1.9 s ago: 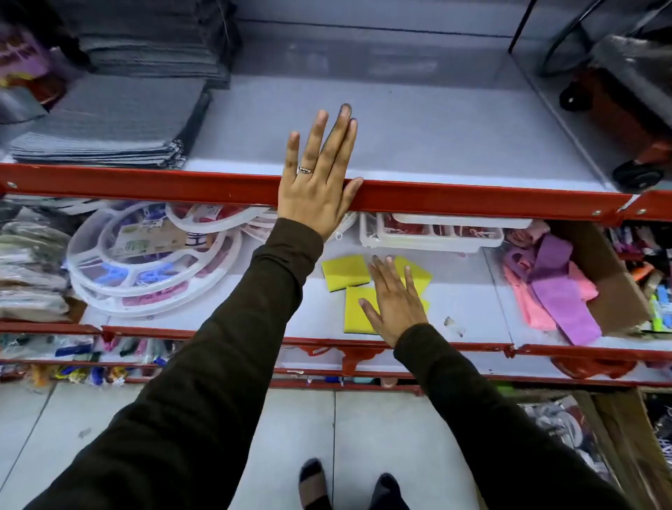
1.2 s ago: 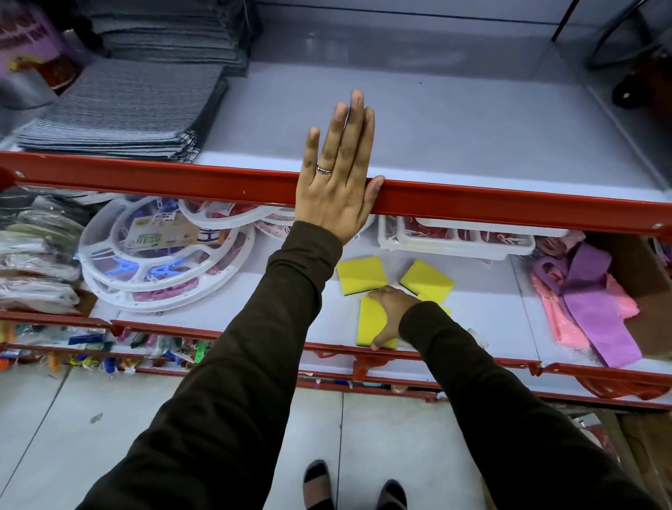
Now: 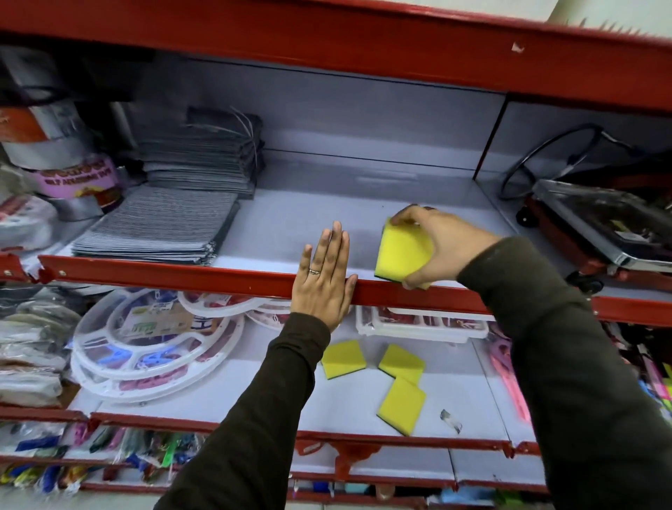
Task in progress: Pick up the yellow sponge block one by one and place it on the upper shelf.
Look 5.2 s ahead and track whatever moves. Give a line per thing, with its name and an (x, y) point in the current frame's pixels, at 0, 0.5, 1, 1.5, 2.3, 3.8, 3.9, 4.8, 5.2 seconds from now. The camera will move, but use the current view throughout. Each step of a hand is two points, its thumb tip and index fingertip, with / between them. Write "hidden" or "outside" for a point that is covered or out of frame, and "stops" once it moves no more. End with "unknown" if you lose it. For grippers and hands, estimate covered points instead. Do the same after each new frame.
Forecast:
yellow sponge block: (403, 252) (376, 259) stops
yellow sponge block: (402, 405) (402, 405) (402, 405) (401, 401) (459, 322) (421, 265) stops
yellow sponge block: (342, 359) (342, 359) (342, 359) (342, 359) (342, 359) (342, 359) (342, 358) (399, 397) (484, 273)
right hand: (402, 285)/(392, 223) (383, 278)/(362, 238) (422, 376)/(411, 322) (390, 431)/(404, 387) (456, 369)/(457, 287) (355, 393)/(362, 360) (336, 374)/(351, 347) (406, 431)/(396, 377) (488, 308)/(470, 255)

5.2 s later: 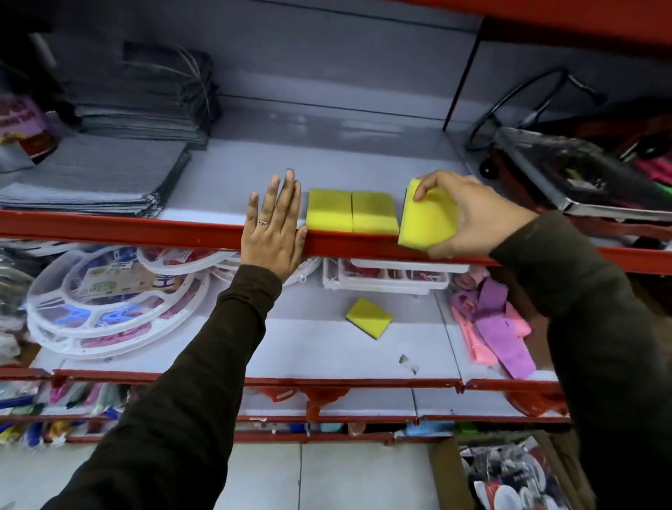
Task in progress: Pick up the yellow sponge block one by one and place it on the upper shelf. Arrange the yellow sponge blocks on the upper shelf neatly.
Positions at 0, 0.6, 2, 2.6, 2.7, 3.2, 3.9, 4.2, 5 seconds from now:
yellow sponge block: (330, 211) (330, 211) (330, 211) (330, 211) (330, 211) (330, 211) (330, 211) (326, 209) (311, 213)
yellow sponge block: (374, 213) (374, 213) (374, 213) (374, 213) (374, 213) (374, 213) (374, 213) (364, 211) (347, 214)
yellow sponge block: (427, 218) (413, 215) (421, 212) stops
yellow sponge block: (369, 318) (369, 318) (364, 313) (449, 304) (479, 249) (458, 213) stops
left hand: (302, 221)/(291, 179) (302, 222)/(293, 180) (304, 221)/(292, 178) (305, 221)/(290, 178) (305, 220)/(290, 178) (303, 220)/(291, 177) (313, 215)/(302, 173) (318, 216)/(329, 200) (297, 208)/(314, 194)
right hand: (429, 251)/(417, 200) (420, 231)/(398, 206) (360, 330)/(375, 307) (444, 308)/(450, 276) (466, 257)/(476, 232) (438, 202)/(476, 196) (385, 201)/(383, 185) (378, 215)/(365, 208) (370, 218)/(352, 205)

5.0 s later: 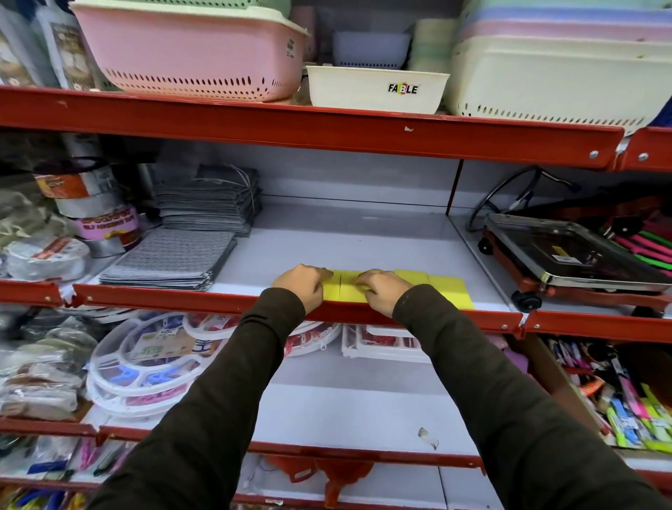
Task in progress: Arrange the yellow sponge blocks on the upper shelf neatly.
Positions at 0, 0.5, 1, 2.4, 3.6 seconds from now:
yellow sponge block: (411, 280) (419, 286) (404, 287) (392, 288) (394, 286)
yellow sponge block: (450, 292) (446, 291) (432, 289) stops
left hand: (317, 282)/(332, 271) (408, 293)/(418, 281) (383, 288)/(400, 287) (355, 291)/(358, 280) (384, 306)/(392, 290)
right hand: (376, 290)/(362, 280) (460, 300)/(447, 289) (451, 303)/(432, 290) (410, 303)/(403, 291) (424, 306)/(426, 296)

